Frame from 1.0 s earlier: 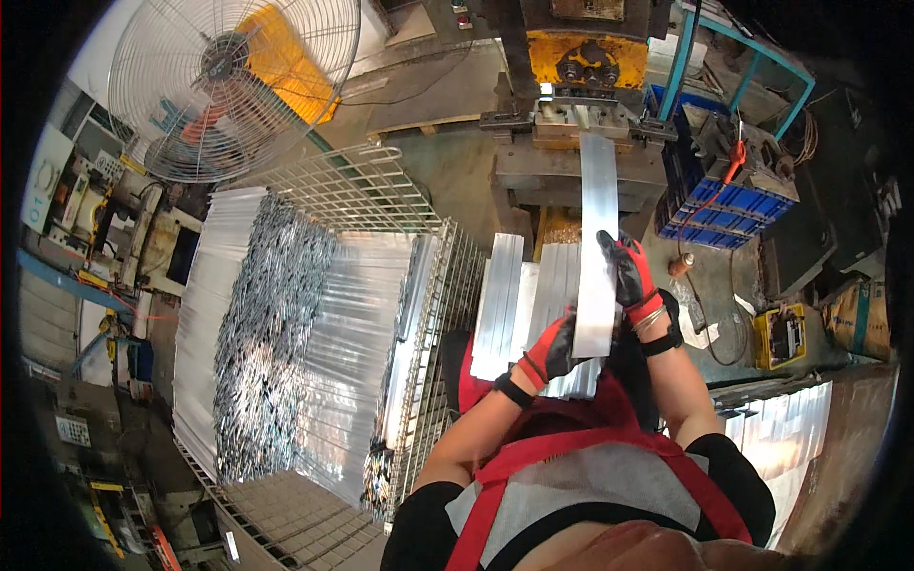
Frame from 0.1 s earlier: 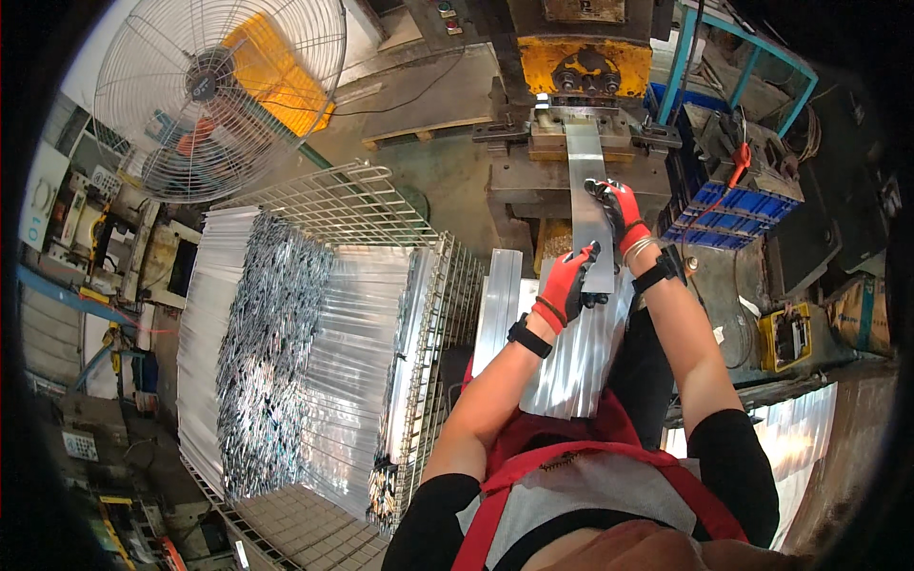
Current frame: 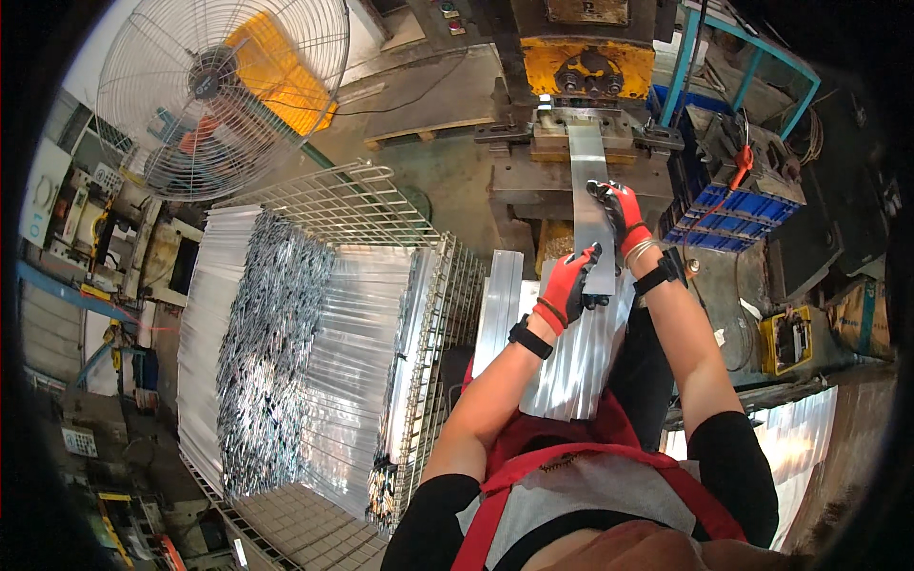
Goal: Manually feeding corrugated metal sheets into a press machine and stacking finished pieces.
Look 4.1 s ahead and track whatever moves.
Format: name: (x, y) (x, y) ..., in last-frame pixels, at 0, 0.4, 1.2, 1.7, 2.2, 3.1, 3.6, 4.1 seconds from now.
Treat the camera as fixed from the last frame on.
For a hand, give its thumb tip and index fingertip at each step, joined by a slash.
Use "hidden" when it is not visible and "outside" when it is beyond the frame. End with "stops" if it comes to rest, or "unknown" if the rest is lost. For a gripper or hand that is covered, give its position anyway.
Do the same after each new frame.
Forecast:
long silver metal strip: (591, 206) (593, 204) (572, 282) (591, 208) (589, 203) (599, 267) (506, 313) (510, 319)
left hand: (586, 251)/(601, 251) (587, 253)/(600, 252) (539, 309)/(534, 285) (573, 266)/(598, 273) (587, 250)/(607, 262) (574, 353)/(594, 330) (524, 371)/(490, 364) (502, 361)/(498, 357)
right hand: (596, 186)/(590, 187) (596, 187)/(590, 189) (615, 278)/(597, 245) (605, 200)/(611, 209) (600, 192)/(598, 192) (631, 269)/(616, 256) (611, 324)/(594, 320) (614, 330)/(597, 327)

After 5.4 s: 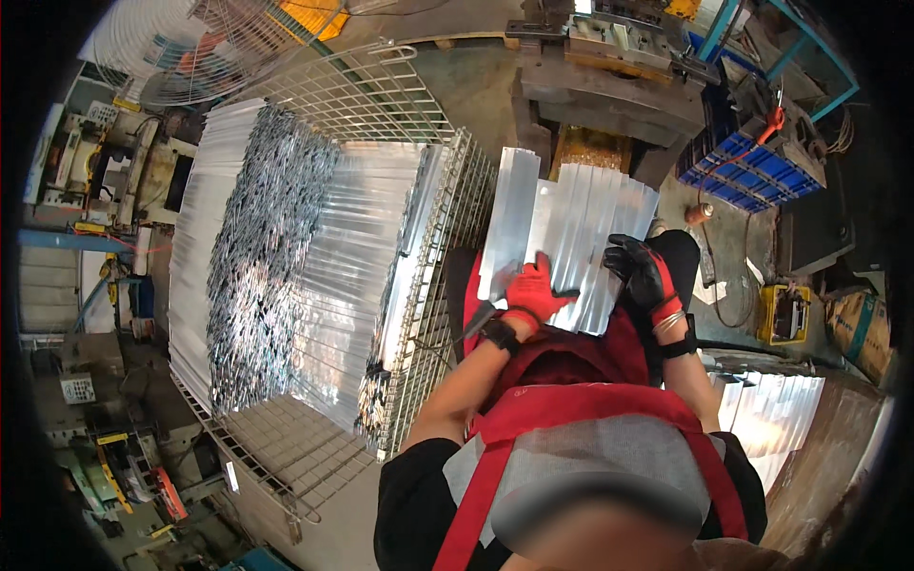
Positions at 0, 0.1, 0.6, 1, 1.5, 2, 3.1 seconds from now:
long silver metal strip: hidden hidden (613, 220) (632, 171) (626, 104) (623, 107) (625, 128)
left hand: (564, 294)/(534, 251) (567, 296)/(544, 258) (576, 266)/(580, 240) (608, 223)/(607, 233) (617, 147)/(644, 173) (620, 159)/(632, 172) (599, 195)/(608, 196)
right hand: (634, 245)/(615, 240) (632, 245)/(614, 239) (623, 215)/(611, 206) (627, 162)/(621, 160) (624, 86)/(621, 96) (622, 93)/(620, 100) (628, 116)/(647, 96)

